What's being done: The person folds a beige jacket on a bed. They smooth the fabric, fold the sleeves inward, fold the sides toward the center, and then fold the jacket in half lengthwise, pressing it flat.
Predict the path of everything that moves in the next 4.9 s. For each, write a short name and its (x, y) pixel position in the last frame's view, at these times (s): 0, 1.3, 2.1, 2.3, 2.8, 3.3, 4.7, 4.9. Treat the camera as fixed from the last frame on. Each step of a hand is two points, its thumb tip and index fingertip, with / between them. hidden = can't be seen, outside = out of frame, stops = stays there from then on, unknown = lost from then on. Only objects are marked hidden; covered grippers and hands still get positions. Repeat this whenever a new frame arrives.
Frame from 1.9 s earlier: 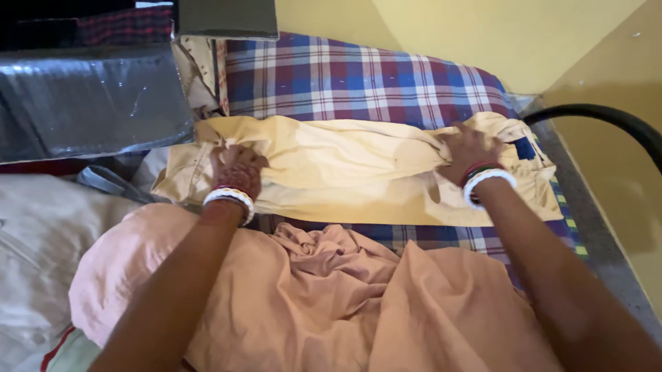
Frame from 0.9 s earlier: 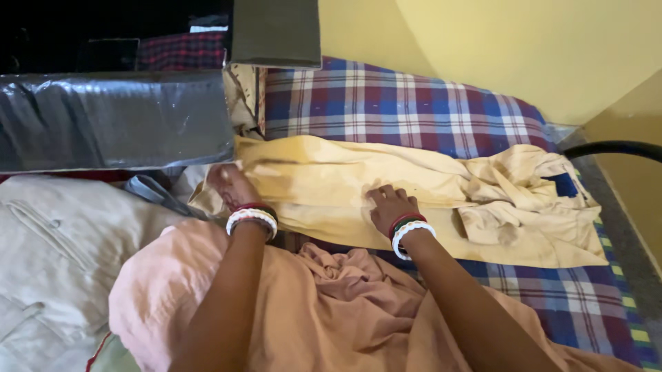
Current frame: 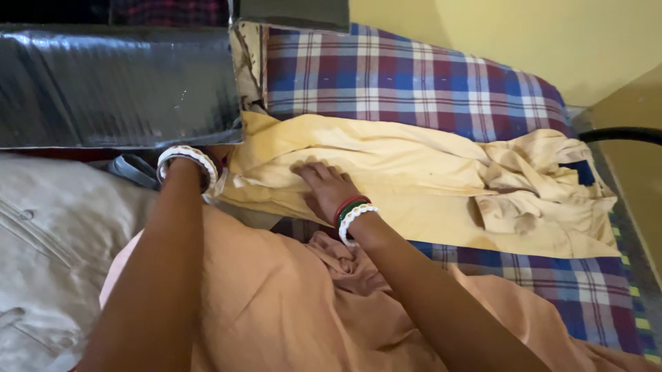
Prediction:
left hand: (212, 153)/(206, 158) (193, 155)/(185, 160) (198, 158)/(186, 163) (198, 157)/(187, 162) (200, 157)/(186, 161) (228, 167)/(210, 169) (317, 133)/(317, 130) (332, 121)/(329, 116)
right hand: (308, 199)/(295, 169) (263, 188)/(248, 174) (287, 121)/(289, 101) (293, 119)/(294, 106) (291, 102)/(294, 84) (361, 143)/(358, 124) (554, 189)/(567, 174) (577, 198)/(591, 181)

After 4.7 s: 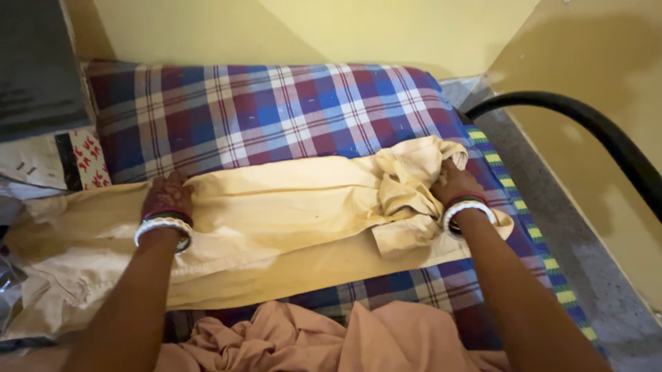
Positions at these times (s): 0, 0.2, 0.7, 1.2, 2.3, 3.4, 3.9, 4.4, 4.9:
beige jacket: (279, 227) (277, 220) (337, 204) (339, 198) (330, 197) (338, 203) (334, 199) (329, 198) (336, 201)
left hand: (187, 192)/(187, 188) (197, 175)/(194, 170) (311, 149)/(305, 121) (281, 190)/(272, 161) (382, 236)/(385, 224) (395, 240)/(405, 233) (423, 258)/(434, 231) (413, 261)/(410, 254) (438, 245)/(436, 212)
right hand: (431, 183)/(440, 163) (453, 186)/(462, 164) (504, 202)/(523, 185) (446, 210)/(456, 183) (495, 185)/(484, 179) (585, 195)/(580, 202) (494, 190)/(498, 172) (526, 240)/(530, 243) (467, 199)/(474, 188)

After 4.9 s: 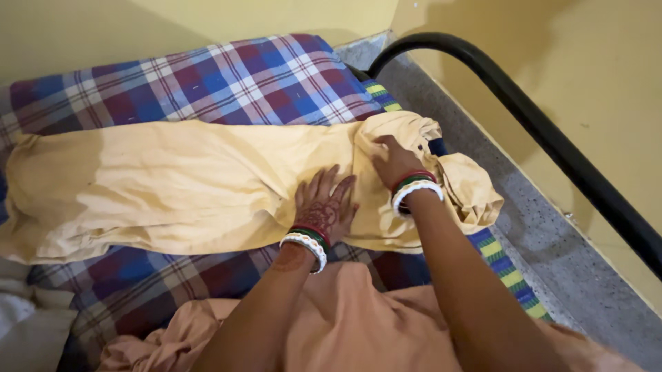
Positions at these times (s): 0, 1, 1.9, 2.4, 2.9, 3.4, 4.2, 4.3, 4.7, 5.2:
beige jacket: (253, 186) (272, 185) (272, 189) (272, 181) (273, 188) (271, 190) (260, 190) (261, 193) (262, 193) (275, 185)
left hand: (356, 206)/(349, 175) (390, 177)/(383, 148) (389, 183)/(385, 154) (388, 180)/(384, 151) (387, 182)/(383, 153) (386, 182)/(382, 153) (362, 161)/(362, 141) (338, 146)/(338, 126) (319, 132)/(316, 128) (363, 143)/(363, 123)
right hand: (384, 157)/(390, 145) (402, 122)/(414, 115) (443, 120)/(447, 128) (457, 112)/(449, 120) (465, 126)/(455, 130) (453, 149)/(447, 139) (439, 140)/(437, 134) (438, 142)/(437, 139) (454, 137)/(452, 134) (458, 110)/(459, 104)

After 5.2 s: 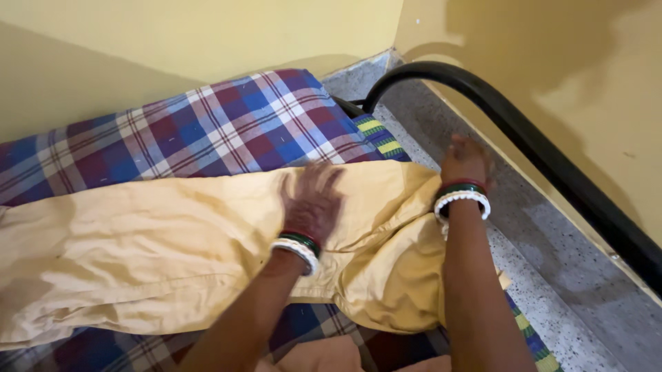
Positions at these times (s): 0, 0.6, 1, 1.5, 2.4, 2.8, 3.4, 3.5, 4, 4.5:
beige jacket: (238, 248) (245, 245) (241, 251) (235, 245) (238, 235) (220, 238) (209, 243) (208, 244) (201, 255) (187, 255)
left hand: (335, 196)/(336, 171) (353, 221)/(346, 186) (245, 215)/(239, 185) (166, 300)/(166, 252) (94, 288)/(104, 250) (19, 308)/(27, 273) outside/(2, 263) outside outside outside
right hand: (449, 146)/(451, 137) (323, 187)/(329, 169) (324, 198)/(327, 172) (322, 204)/(324, 175) (264, 282)/(237, 258) (134, 300)/(102, 273) (76, 289)/(60, 278) (78, 299)/(56, 288) (45, 325)/(11, 303) (36, 289)/(18, 285)

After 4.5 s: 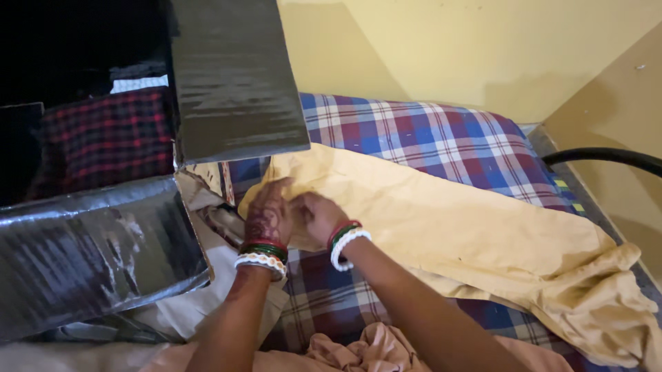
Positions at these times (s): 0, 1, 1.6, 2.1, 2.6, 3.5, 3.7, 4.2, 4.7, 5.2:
beige jacket: (440, 232) (437, 230) (444, 234) (441, 234) (441, 232) (438, 229) (449, 232) (453, 233) (439, 236) (440, 236)
left hand: (281, 199)/(290, 180) (306, 214)/(296, 188) (307, 214)/(297, 187) (307, 213)/(296, 188) (307, 210)/(296, 184) (302, 209)/(293, 182) (292, 209)/(287, 185) (266, 179)/(263, 179) (289, 148)/(264, 145) (282, 137)/(258, 133)
right hand: (305, 213)/(292, 205) (287, 136)/(285, 139) (309, 155)/(312, 152) (316, 188)/(315, 178) (289, 136)/(294, 129) (324, 162)/(316, 151) (369, 216)/(358, 192) (415, 231)/(406, 208) (440, 222)/(436, 201) (463, 201)/(468, 190)

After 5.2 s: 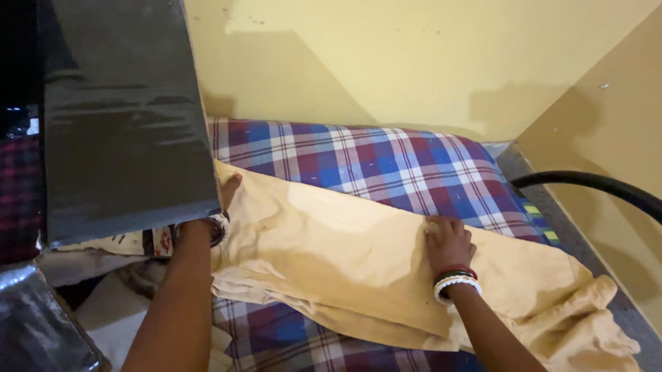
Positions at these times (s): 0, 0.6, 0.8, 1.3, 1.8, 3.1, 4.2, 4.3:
left hand: (230, 169)/(204, 164) (229, 163)/(203, 157) (233, 167)/(210, 159) (231, 196)/(211, 189) (231, 192)/(203, 183) (240, 161)/(224, 151) (335, 267)/(327, 236) (354, 280)/(351, 248)
right hand: (427, 234)/(432, 221) (415, 232)/(415, 223) (417, 237)/(416, 221) (427, 263)/(429, 242) (453, 251)/(459, 244) (410, 228)/(410, 205) (368, 236)/(366, 210) (369, 236)/(367, 210)

